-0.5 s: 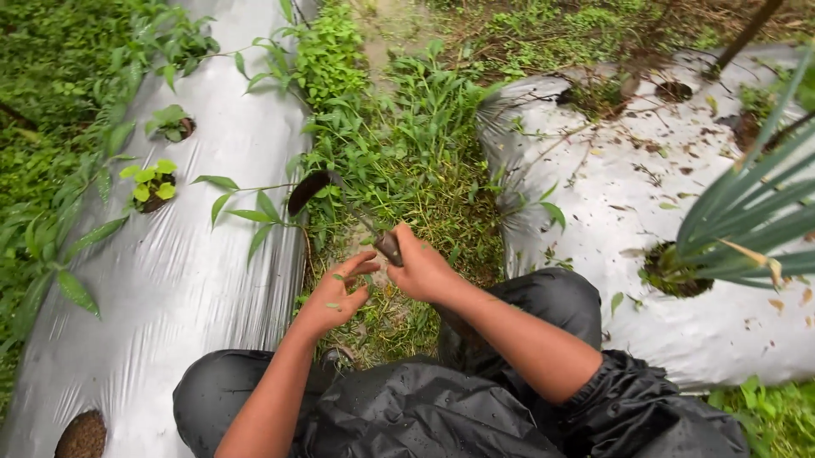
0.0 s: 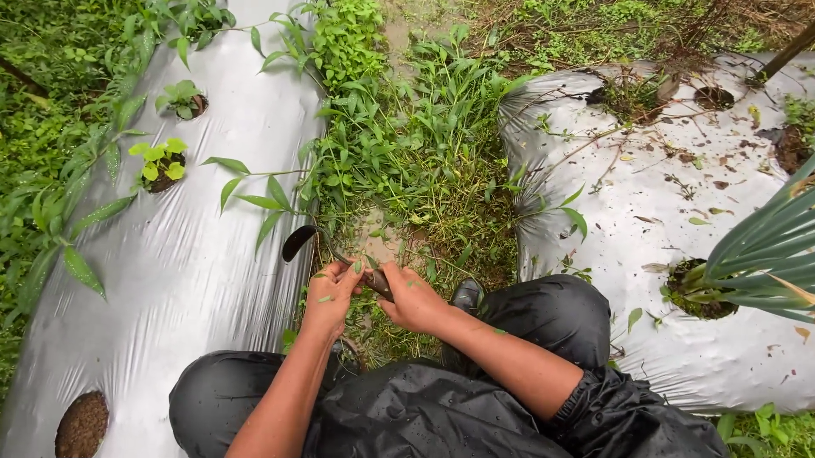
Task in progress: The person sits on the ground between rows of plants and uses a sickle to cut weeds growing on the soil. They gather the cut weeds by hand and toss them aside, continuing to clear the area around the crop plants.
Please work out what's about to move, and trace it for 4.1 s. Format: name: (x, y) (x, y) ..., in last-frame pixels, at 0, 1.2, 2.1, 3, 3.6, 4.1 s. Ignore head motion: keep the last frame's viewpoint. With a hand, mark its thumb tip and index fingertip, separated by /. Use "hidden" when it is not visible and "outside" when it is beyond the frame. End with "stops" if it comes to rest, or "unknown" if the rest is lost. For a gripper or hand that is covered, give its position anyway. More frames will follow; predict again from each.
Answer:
sickle with wooden handle: (374, 280) (375, 282) (375, 283) (377, 280) (375, 279) (388, 264)
left hand: (362, 261)/(362, 260) (362, 262)/(357, 262) (359, 263)/(352, 263) (361, 262)/(357, 262) (362, 258)/(364, 264) (377, 247)/(380, 255)
right hand: (382, 306)/(384, 276) (414, 304)/(413, 296) (411, 286)/(396, 267) (388, 318)/(397, 267) (379, 315)/(389, 260) (392, 292)/(399, 248)

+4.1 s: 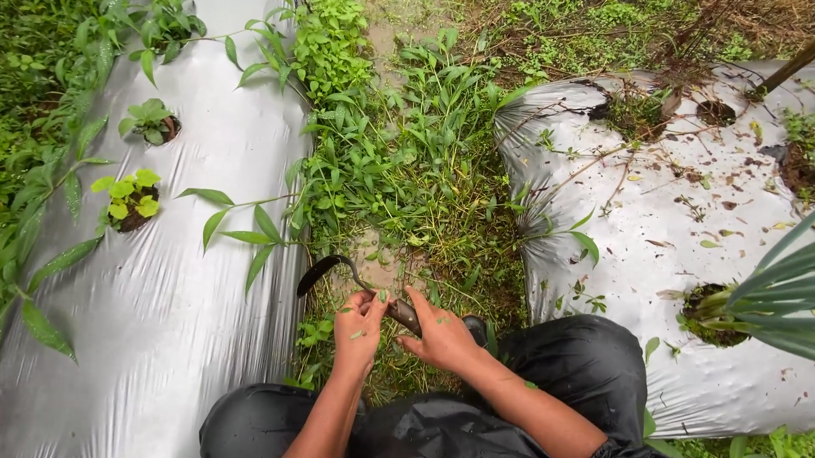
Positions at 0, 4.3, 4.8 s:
sickle with wooden handle: (397, 309) (409, 282) (412, 289)
left hand: (385, 291)/(387, 297) (390, 278)/(390, 273) (394, 280)/(392, 279)

